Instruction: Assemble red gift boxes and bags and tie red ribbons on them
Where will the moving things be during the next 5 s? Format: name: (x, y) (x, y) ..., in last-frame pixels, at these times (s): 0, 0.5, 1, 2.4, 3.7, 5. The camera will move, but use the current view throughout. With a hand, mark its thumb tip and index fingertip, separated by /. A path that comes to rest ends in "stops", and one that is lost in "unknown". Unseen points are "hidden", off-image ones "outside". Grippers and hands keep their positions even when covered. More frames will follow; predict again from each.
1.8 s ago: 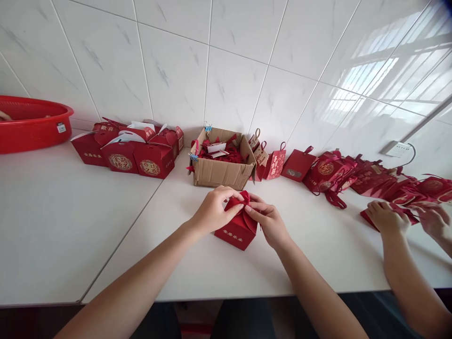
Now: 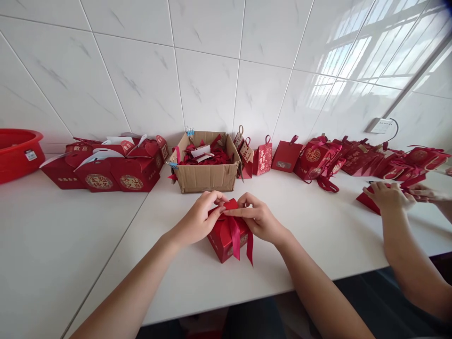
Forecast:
left hand: (223, 205)/(228, 204) (221, 206)/(224, 210) (227, 208)/(223, 211) (226, 205)/(226, 213) (227, 208)/(220, 218) (228, 211)/(213, 218)
right hand: (242, 211)/(225, 216) (238, 215)/(224, 226) (237, 213)/(224, 225) (237, 214)/(226, 226) (239, 213)/(226, 227) (241, 205)/(234, 199)

